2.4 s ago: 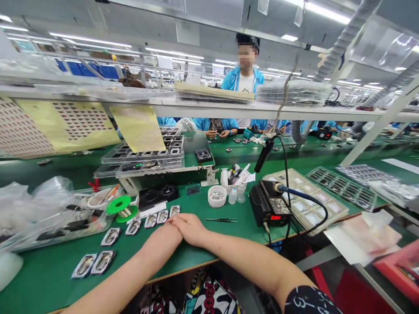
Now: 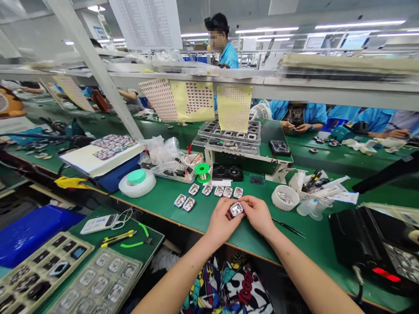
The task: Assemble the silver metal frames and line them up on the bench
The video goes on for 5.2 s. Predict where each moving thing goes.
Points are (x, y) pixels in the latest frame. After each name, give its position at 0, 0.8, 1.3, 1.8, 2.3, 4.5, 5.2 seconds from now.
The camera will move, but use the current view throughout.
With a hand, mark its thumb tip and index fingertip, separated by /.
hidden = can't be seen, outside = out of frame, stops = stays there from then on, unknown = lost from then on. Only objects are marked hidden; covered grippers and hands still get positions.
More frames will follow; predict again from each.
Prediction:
silver metal frame: (236, 208) (205, 206) (206, 205) (205, 202) stops
left hand: (242, 214)/(241, 204) (205, 206)/(206, 197) (207, 205)/(206, 198) (208, 205)/(205, 198) (207, 205)/(203, 198) (102, 271)/(103, 281) (91, 155)/(99, 150)
right hand: (241, 202)/(238, 202) (238, 204)/(235, 207) (237, 206)/(234, 209) (235, 207)/(234, 209) (234, 207)/(233, 209) (230, 211)/(232, 212) (230, 210)/(232, 212)

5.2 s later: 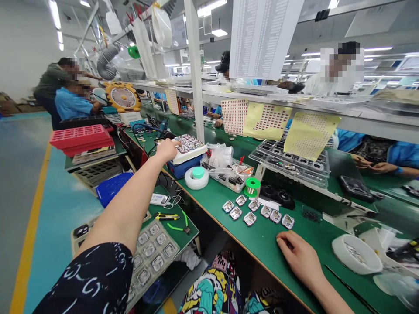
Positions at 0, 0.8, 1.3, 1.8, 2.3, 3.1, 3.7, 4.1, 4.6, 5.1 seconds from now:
silver metal frame: hidden hidden (199, 173) (260, 220) (278, 236) (281, 225) hidden hidden hidden hidden
left hand: (176, 149)/(179, 146) (177, 151)/(169, 151) (203, 177)/(197, 170) (263, 229)/(262, 213) (283, 246)/(282, 231) (290, 225)/(288, 220) (276, 245)/(277, 248) (275, 247)/(275, 252) unknown
right hand: (279, 239)/(278, 242) (279, 239)/(278, 243) (279, 240)/(278, 243) (283, 239)/(279, 242) (285, 238)/(282, 240) (281, 242)/(282, 246) (290, 236)/(286, 238) stops

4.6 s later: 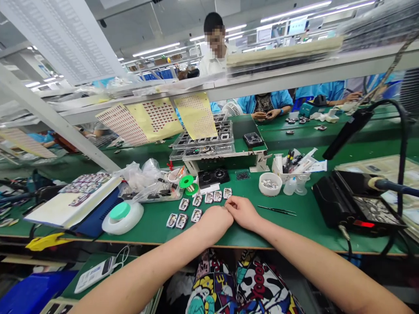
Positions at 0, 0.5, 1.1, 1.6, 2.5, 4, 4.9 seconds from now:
silver metal frame: hidden hidden (223, 207) (225, 208) (221, 216) (199, 221) (199, 221)
silver metal frame: hidden hidden hidden hidden hidden (72, 203) (194, 209)

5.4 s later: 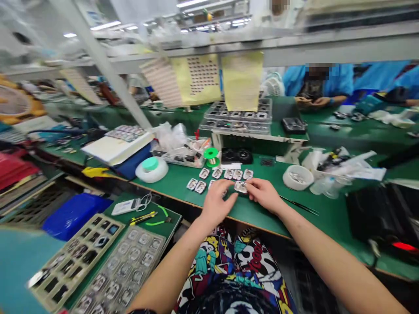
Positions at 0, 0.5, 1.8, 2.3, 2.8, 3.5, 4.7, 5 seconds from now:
left hand: (236, 193)/(236, 185) (245, 185)/(245, 182) (254, 199)/(255, 203) (261, 198)/(260, 207) (263, 202)/(262, 206) (254, 184)/(250, 181) (248, 194)/(248, 186) (247, 199)/(246, 193)
right hand: (245, 185)/(244, 189) (246, 188)/(245, 185) (254, 179)/(254, 178) (254, 178)/(254, 181) (255, 178)/(255, 182) (251, 181)/(252, 189) (248, 185)/(252, 195) (250, 181)/(249, 188)

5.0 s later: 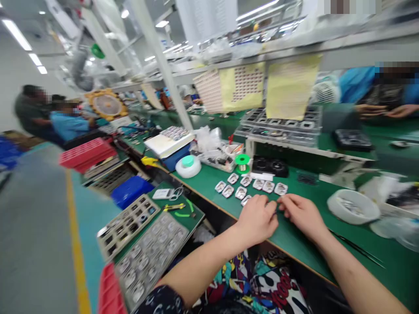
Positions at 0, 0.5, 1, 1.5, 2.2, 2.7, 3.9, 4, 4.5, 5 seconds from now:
left hand: (274, 216)/(273, 209) (277, 213)/(272, 209) (275, 207)/(270, 201) (276, 206)/(270, 198) (177, 140)/(171, 135) (177, 138)/(173, 142) (268, 214)/(281, 209) (268, 213)/(282, 210) (286, 201)/(280, 201) (289, 204)/(283, 199)
right hand: (280, 197)/(277, 204) (286, 198)/(282, 204) (280, 199)/(279, 203) (277, 198)/(277, 203) (278, 197)/(277, 205) (281, 198)/(281, 210) (288, 194)/(281, 201) (286, 196)/(282, 203) (281, 199)/(279, 204) (281, 200)/(281, 203)

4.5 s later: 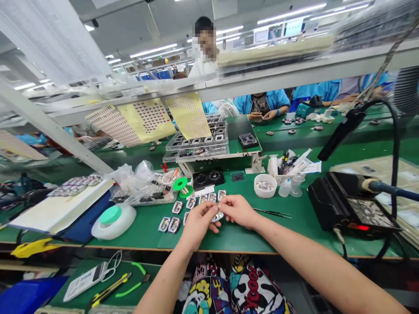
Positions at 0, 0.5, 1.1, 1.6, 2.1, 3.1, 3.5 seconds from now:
silver metal frame: (218, 215) (216, 208) hidden hidden hidden (218, 203) (220, 214)
left hand: (219, 205)/(219, 207) (223, 207)/(221, 203) (224, 237)/(227, 238) (223, 232)/(225, 237) (228, 231)/(229, 235) (222, 202)/(220, 197) (177, 215)/(176, 212)
right hand: (216, 205)/(218, 211) (219, 205)/(220, 208) (223, 197)/(224, 205) (223, 198)/(223, 207) (222, 198)/(224, 208) (217, 198)/(223, 203) (221, 206)/(226, 212)

